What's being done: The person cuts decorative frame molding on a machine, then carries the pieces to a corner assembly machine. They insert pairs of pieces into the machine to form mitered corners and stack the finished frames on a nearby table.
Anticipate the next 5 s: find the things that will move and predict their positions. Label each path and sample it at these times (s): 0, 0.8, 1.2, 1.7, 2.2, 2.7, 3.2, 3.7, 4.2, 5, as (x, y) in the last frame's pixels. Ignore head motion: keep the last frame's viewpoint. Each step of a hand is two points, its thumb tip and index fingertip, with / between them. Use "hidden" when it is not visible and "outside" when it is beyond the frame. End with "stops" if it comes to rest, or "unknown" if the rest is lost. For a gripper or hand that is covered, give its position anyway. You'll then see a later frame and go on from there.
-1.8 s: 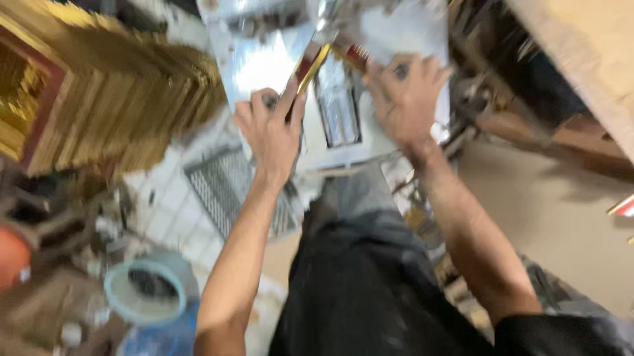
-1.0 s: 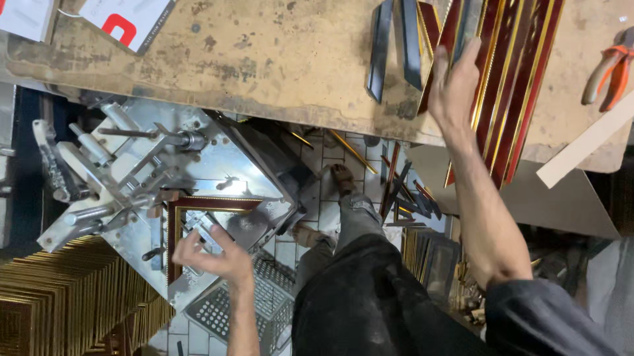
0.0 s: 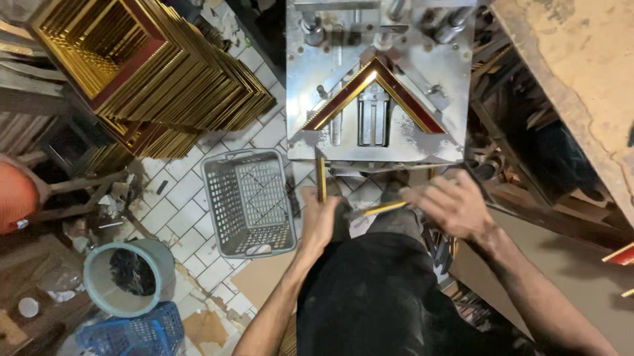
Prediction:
red and gold picture frame: (374, 89) (374, 89) (374, 89) (403, 142) (396, 130) (388, 151) (415, 155) (399, 139) (378, 183) outside
short red and gold molding piece: (322, 178) (361, 104) (371, 97) hidden hidden hidden hidden hidden hidden hidden
short red and gold molding piece: (384, 209) (437, 121) (418, 103) hidden hidden hidden hidden hidden hidden hidden
left hand: (335, 200)/(320, 192) (352, 129)/(353, 115) (365, 121)/(364, 104) (385, 161)/(398, 150) (368, 112)/(361, 101) (356, 169)/(326, 153) (378, 147)/(361, 120) (374, 114)/(368, 103) (354, 153)/(342, 139) outside
right hand: (419, 199)/(407, 186) (443, 149)/(445, 136) (428, 127)/(429, 116) (426, 136)/(418, 123) (428, 119)/(432, 104) (427, 142)/(415, 111) (432, 179)/(457, 178) (430, 123)/(438, 115) (421, 222)/(415, 199) unknown

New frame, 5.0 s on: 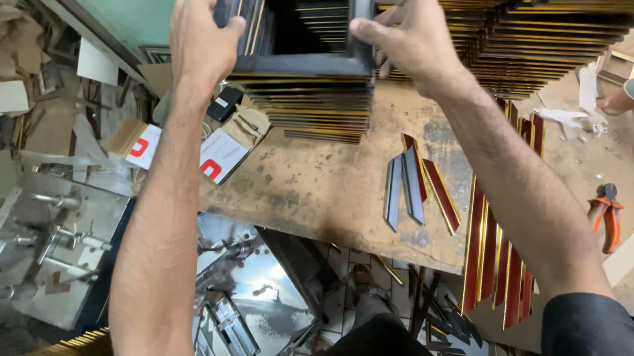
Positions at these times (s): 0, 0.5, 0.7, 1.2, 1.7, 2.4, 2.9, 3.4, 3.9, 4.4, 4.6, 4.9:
red and gold picture frame: (297, 32) (269, 88) (269, 88) hidden hidden hidden hidden hidden hidden hidden hidden hidden
red and gold picture frame: hidden hidden hidden hidden hidden (222, 296) (233, 306) stops
short red and gold molding piece: (393, 193) (393, 193) (393, 193) (312, 226) (199, 325) (208, 309) hidden hidden hidden hidden hidden hidden
short red and gold molding piece: (442, 196) (442, 196) (436, 203) (423, 206) (258, 302) (241, 286) hidden hidden hidden hidden hidden hidden
short red and gold molding piece: (413, 186) (413, 186) (413, 186) (413, 186) (413, 186) (413, 186) (413, 186) (368, 250) (316, 323) (293, 344) (305, 318) outside
short red and gold molding piece: (416, 163) (416, 163) (416, 163) (416, 163) (416, 163) (416, 163) (416, 163) (355, 234) (293, 307) (266, 353) outside outside
right hand: (356, 23)/(362, 17) (468, 163)/(466, 149) (444, 215)/(448, 196) (442, 199)/(433, 193) (278, 315)/(266, 299) (256, 294)/(256, 284) (305, 251)/(315, 240) (397, 203)/(404, 186) (337, 354)/(316, 328) outside/(281, 341) (289, 346)/(289, 331) outside

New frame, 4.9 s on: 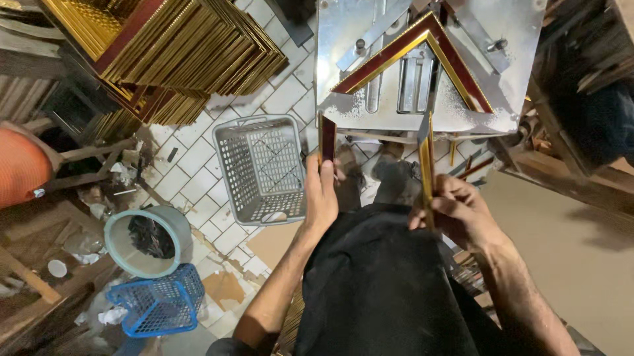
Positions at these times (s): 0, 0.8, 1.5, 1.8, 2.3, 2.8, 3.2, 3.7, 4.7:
red and gold picture frame: (421, 54) (421, 54) (421, 54) (428, 90) (430, 82) (418, 97) (417, 112) (431, 78) outside
short red and gold molding piece: (426, 170) (464, 96) (453, 47) hidden hidden hidden hidden hidden hidden
short red and gold molding piece: (327, 143) (390, 70) (394, 48) hidden hidden hidden hidden hidden hidden
left hand: (329, 160)/(330, 155) (373, 91)/(374, 69) (397, 67)/(390, 54) (417, 120)/(438, 101) (396, 66)/(388, 51) (381, 103)/(352, 89) (362, 126)/(354, 115) (395, 64)/(388, 51) (360, 105)/(350, 99)
right hand: (427, 202)/(433, 191) (479, 120)/(488, 106) (459, 71)/(468, 52) (466, 84)/(458, 65) (470, 75)/(476, 59) (453, 95)/(453, 55) (450, 109)/(474, 87) (460, 63)/(474, 51) outside

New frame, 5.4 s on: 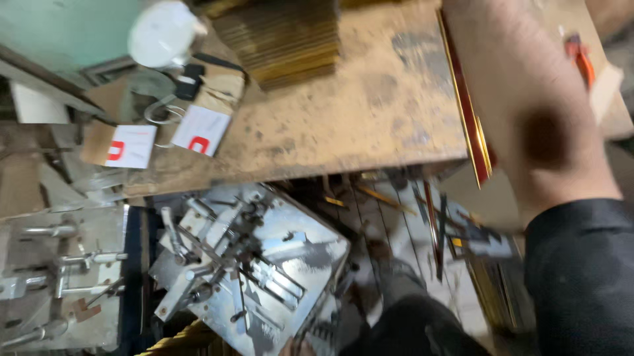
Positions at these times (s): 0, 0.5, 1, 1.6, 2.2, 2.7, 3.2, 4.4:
bundle of short molding pieces: hidden hidden hidden (469, 243) (437, 230) (434, 236) (427, 239) (406, 251)
small bunch of gray-backed molding pieces: hidden hidden hidden (475, 257) (469, 253) (462, 251) (477, 251) (433, 274)

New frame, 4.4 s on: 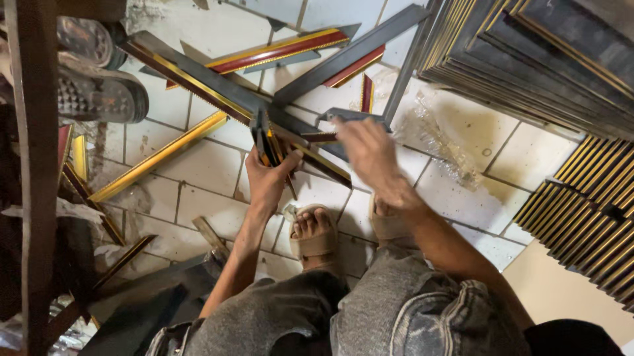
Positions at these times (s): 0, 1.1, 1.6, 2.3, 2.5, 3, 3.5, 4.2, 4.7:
bundle of short molding pieces: (269, 146) (261, 72) (267, 116) (275, 172) (290, 172) (278, 176) (276, 183) (259, 171) (273, 158)
small bunch of gray-backed molding pieces: (355, 121) (378, 165) (280, 64) (336, 179) (362, 177) (352, 80) (367, 59) (366, 86) (326, 138)
left hand: (298, 152)/(288, 144) (250, 98)/(247, 74) (139, 42)/(121, 40) (278, 164)/(279, 156) (300, 170)/(305, 161) (289, 174)/(284, 159) (287, 177)/(285, 173) (266, 168)/(264, 150) (278, 168)/(279, 133)
right hand: (343, 137)/(339, 120) (373, 166)/(377, 147) (310, 77)/(309, 57) (339, 177)/(328, 149) (353, 164)/(348, 162) (362, 94)/(347, 73) (355, 65)/(358, 47) (352, 63)/(345, 62) (331, 124)/(302, 105)

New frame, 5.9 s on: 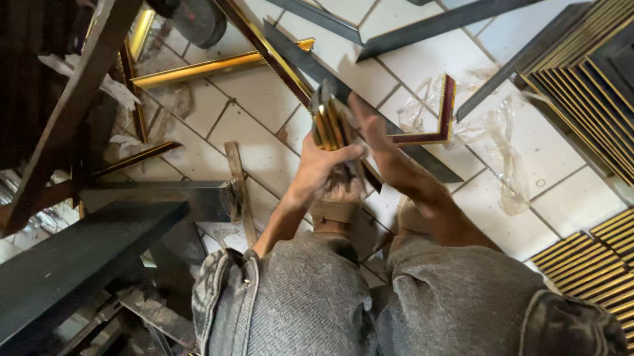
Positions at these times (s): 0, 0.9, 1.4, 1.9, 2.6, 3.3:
bundle of short molding pieces: (330, 121) (267, 159) (269, 161) (269, 169) (266, 169) (265, 177)
long red and gold molding strip: (287, 77) (361, 17) (480, 5) (431, 44) (331, 95) (342, 112)
long red and gold molding strip: (362, 107) (378, 14) outside (486, 33) (363, 98) (361, 128)
left hand: (358, 147)/(350, 127) (289, 161)/(279, 156) (290, 165)/(279, 156) (287, 170)/(279, 161) (286, 172)/(275, 162) (281, 177)/(269, 167)
right hand: (369, 118)/(350, 92) (392, 59)/(404, 31) outside outside (328, 195)/(315, 169) (357, 193)/(346, 152)

